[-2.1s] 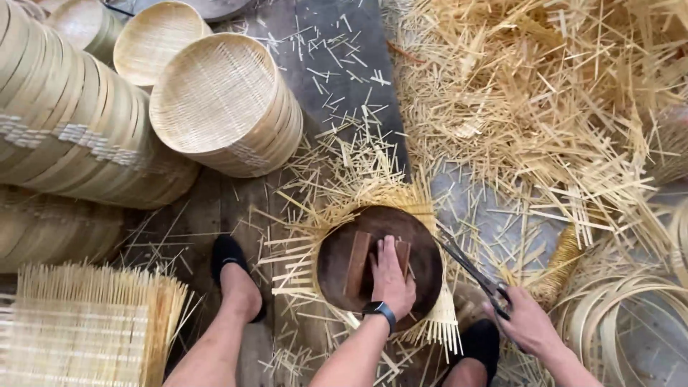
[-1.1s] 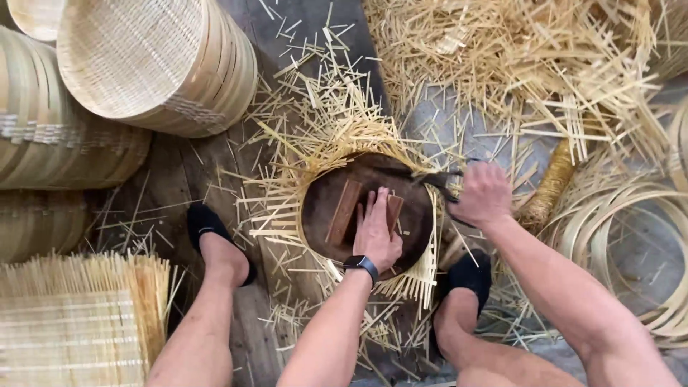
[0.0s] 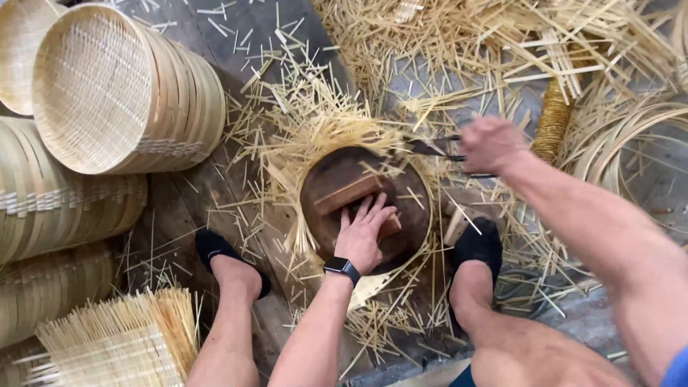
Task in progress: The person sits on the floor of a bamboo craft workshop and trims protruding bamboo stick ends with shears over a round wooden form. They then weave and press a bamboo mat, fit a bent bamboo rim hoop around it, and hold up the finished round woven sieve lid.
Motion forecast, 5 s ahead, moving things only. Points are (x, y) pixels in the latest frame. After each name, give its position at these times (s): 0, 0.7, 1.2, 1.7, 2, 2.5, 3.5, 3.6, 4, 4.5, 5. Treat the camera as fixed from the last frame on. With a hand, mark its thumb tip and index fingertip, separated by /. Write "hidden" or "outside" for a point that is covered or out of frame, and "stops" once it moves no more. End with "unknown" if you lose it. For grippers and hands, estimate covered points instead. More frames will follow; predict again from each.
large black shears: (443, 151) (438, 160) (421, 153) (401, 144) (459, 158) (442, 149) (439, 146) (411, 153) (437, 151) (438, 127) (437, 99)
left hand: (371, 244)/(393, 210) (391, 181)/(336, 206) (408, 211)/(347, 193) (407, 229)/(362, 185) (395, 243)/(373, 184) (380, 241)/(386, 194) (371, 246)/(396, 223) (372, 246)/(395, 226) (369, 252)/(389, 241) (362, 257)/(369, 253) (360, 256)/(370, 251)
right hand: (472, 144)/(479, 148) (448, 162)/(470, 139) (452, 166)/(472, 159) (439, 162)/(452, 139) (481, 165)/(489, 155) (462, 153)/(476, 137) (458, 149)/(475, 138) (435, 149)/(447, 133) (463, 158)/(475, 134) (462, 141)/(483, 127) (466, 113)/(480, 113)

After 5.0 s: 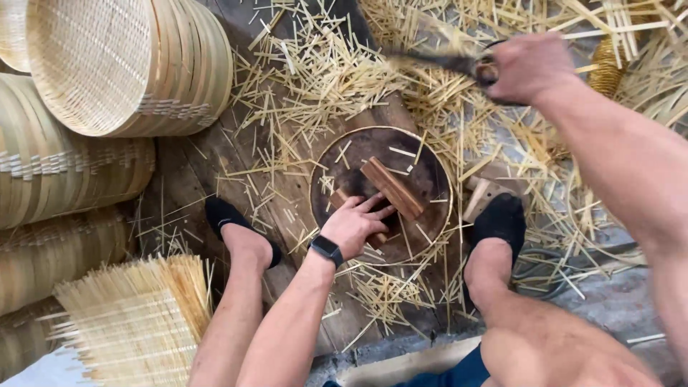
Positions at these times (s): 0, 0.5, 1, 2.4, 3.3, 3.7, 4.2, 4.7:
large black shears: (464, 66) (448, 135) (433, 121) (494, 69) stops
round dark wooden form with two handles: (381, 196) (386, 189) (383, 187) (394, 196) (386, 191) (380, 172) (373, 179) (355, 154)
round woven bamboo sieve lid: (381, 196) (386, 189) (383, 187) (395, 196) (386, 191) (380, 172) (374, 179) (337, 155)
left hand: (374, 237)/(384, 231) (412, 218)/(410, 185) (411, 216)/(409, 185) (336, 154)/(330, 158) (336, 229)/(336, 234) (391, 240)/(390, 238) (378, 247)/(383, 247) (313, 225)/(301, 187)
right hand: (497, 83)/(513, 83) (481, 155)/(502, 129) (458, 133)/(483, 109) (453, 180)/(465, 168) (449, 193)/(453, 194) (449, 190)/(454, 190) (379, 227)/(362, 178) (354, 197)/(353, 172)

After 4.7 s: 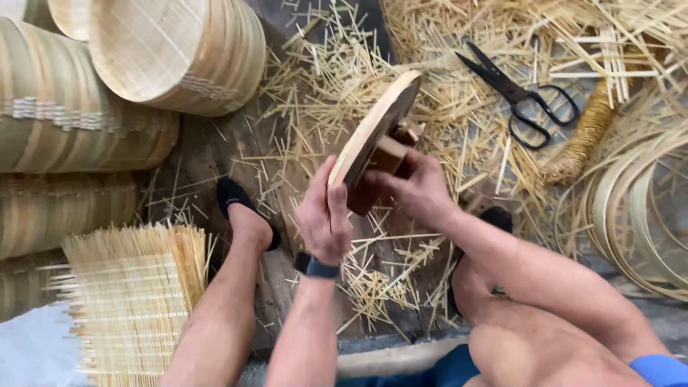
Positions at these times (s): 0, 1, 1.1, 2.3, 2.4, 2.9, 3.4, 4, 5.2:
round dark wooden form with two handles: (382, 134) hidden hidden (363, 164) (363, 164) (363, 164) (363, 164) (363, 164) hidden
round woven bamboo sieve lid: (369, 129) (377, 174) (378, 170) (143, 51) (141, 50) (139, 42) hidden hidden (115, 124)
square woven bamboo mat: (131, 306) (131, 306) (131, 306) (131, 306) (131, 306) (131, 306) (127, 312) (134, 307) (352, 161)
left hand: (338, 187)/(328, 157) (308, 137)/(309, 141) (316, 132)/(307, 132) (179, 99)/(183, 76) (178, 100)/(181, 75) (197, 127)/(158, 92) (210, 306)/(179, 306) (227, 276)/(194, 277) (363, 219)/(347, 196)
right hand: (372, 176)/(372, 156) (527, 174)/(526, 167) (574, 159)/(573, 152) (485, 198)/(483, 192) (485, 196)/(484, 190) (482, 185)/(484, 176) (425, 195)/(430, 214) (433, 194)/(439, 207) (439, 155)/(440, 148)

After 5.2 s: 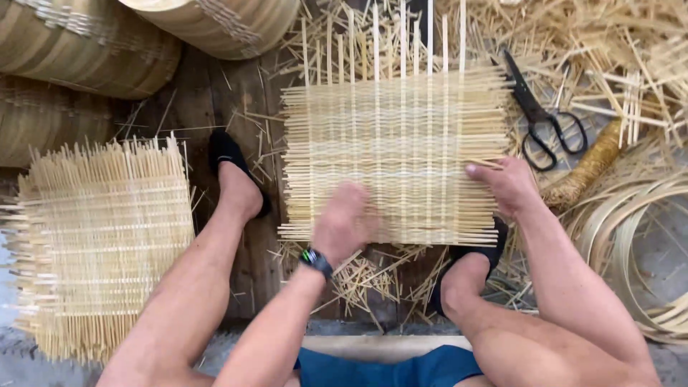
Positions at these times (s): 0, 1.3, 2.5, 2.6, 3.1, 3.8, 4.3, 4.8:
square woven bamboo mat: (392, 156) (430, 166) (406, 188) stops
bent bamboo rim hoop: hidden outside (467, 120) (453, 125) (466, 190) (420, 112) (403, 158) (409, 154)
left hand: (379, 218)/(368, 189) (399, 251)/(418, 191) (339, 131)/(355, 153) (326, 130)/(344, 149) (360, 93)/(349, 119) (294, 118)/(311, 133) (334, 168)/(325, 153) (343, 170)/(336, 163)
right hand: (469, 172)/(468, 165) (604, 324)/(615, 329) (645, 121)/(638, 84) (604, 147)/(595, 123) (629, 157)/(605, 126) (547, 110)/(540, 70) (478, 161)/(485, 147) (482, 156)/(491, 148)

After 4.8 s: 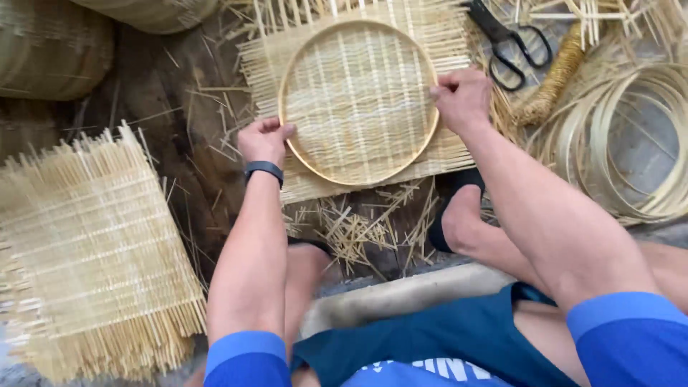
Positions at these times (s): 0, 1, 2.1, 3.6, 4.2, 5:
large black shears: (499, 34) (499, 34) (499, 34) (499, 34) (499, 34) (477, 46)
square woven bamboo mat: (358, 99) (358, 99) (368, 69) (367, 108) (371, 101) (353, 127)
bent bamboo rim hoop: (359, 103) (356, 119) (365, 112) (367, 110) (371, 104) hidden
left hand: (293, 134)/(284, 128) (288, 139)/(279, 136) (341, 24)/(339, 25) (270, 100)/(273, 118) (254, 114)/(276, 100) (382, 94)/(316, 107)
right hand: (434, 89)/(441, 79) (428, 104)/(434, 98) (370, 42)/(360, 17) (579, 98)/(577, 88) (470, 83)/(465, 96) (490, 82)/(512, 61)

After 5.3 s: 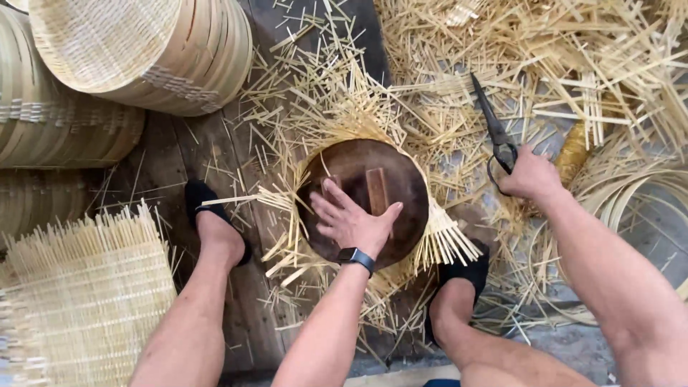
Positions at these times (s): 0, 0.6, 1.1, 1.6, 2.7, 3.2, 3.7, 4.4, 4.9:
large black shears: (501, 142) (458, 187) (442, 183) (438, 179) (442, 177) (435, 173) (419, 176) (456, 172) (440, 173)
round dark wooden form with two handles: (363, 204) (377, 216) (373, 230) (370, 232) (368, 231) (367, 230) (363, 235) (361, 224) (359, 224)
square woven bamboo mat: (363, 210) (374, 215) (370, 226) (368, 228) (361, 230) (361, 229) (357, 234) (358, 220) (359, 220)
left hand: (397, 203)/(332, 172) (407, 223)/(347, 181) (404, 235)/(346, 189) (393, 248)/(352, 185) (402, 247)/(358, 188) (391, 268)/(383, 197) (400, 226)/(346, 194) (384, 260)/(372, 202) (375, 257)/(380, 209)
right hand: (509, 178)/(525, 157) (468, 220)/(495, 197) (469, 199)/(482, 183) (473, 188)/(477, 179) (472, 178)/(482, 175) (457, 179)/(470, 165) (457, 180)/(482, 177) (483, 177)/(493, 174) (473, 170)/(479, 166)

